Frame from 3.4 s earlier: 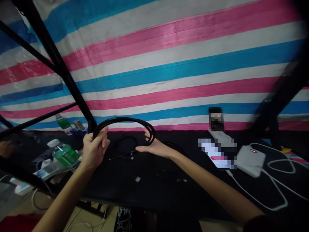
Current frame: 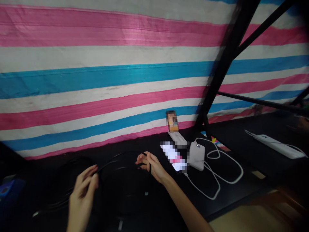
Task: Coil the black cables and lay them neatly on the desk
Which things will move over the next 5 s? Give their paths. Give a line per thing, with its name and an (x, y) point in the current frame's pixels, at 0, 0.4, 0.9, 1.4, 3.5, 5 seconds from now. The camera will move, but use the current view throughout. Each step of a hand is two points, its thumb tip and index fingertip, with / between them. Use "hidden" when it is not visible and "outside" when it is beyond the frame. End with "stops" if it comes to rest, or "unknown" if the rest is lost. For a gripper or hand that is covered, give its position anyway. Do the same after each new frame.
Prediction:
black cable with silver plugs: (123, 182) (128, 181) (126, 182) (126, 180) outside hidden
right hand: (148, 152)/(142, 156) (145, 150)/(138, 153) (135, 163)/(133, 159) (138, 156)/(135, 160) (159, 230)/(145, 212) unknown

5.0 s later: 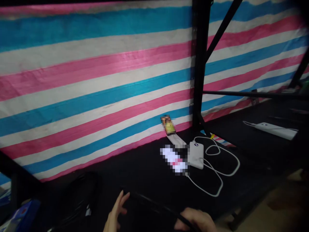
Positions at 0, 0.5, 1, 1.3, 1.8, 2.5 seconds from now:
black cable with silver plugs: hidden (151, 225) outside outside outside outside

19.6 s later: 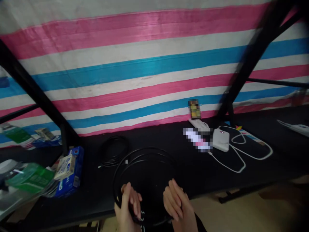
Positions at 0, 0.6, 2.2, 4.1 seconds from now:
black cable with silver plugs: (146, 184) (142, 169) (153, 141) (153, 141)
left hand: (129, 182)/(130, 204) (133, 174)/(134, 170) (126, 162)/(124, 162) unknown
right hand: (171, 179)/(176, 204) (148, 172)/(142, 179) (167, 158)/(161, 157) (197, 119)/(196, 114)

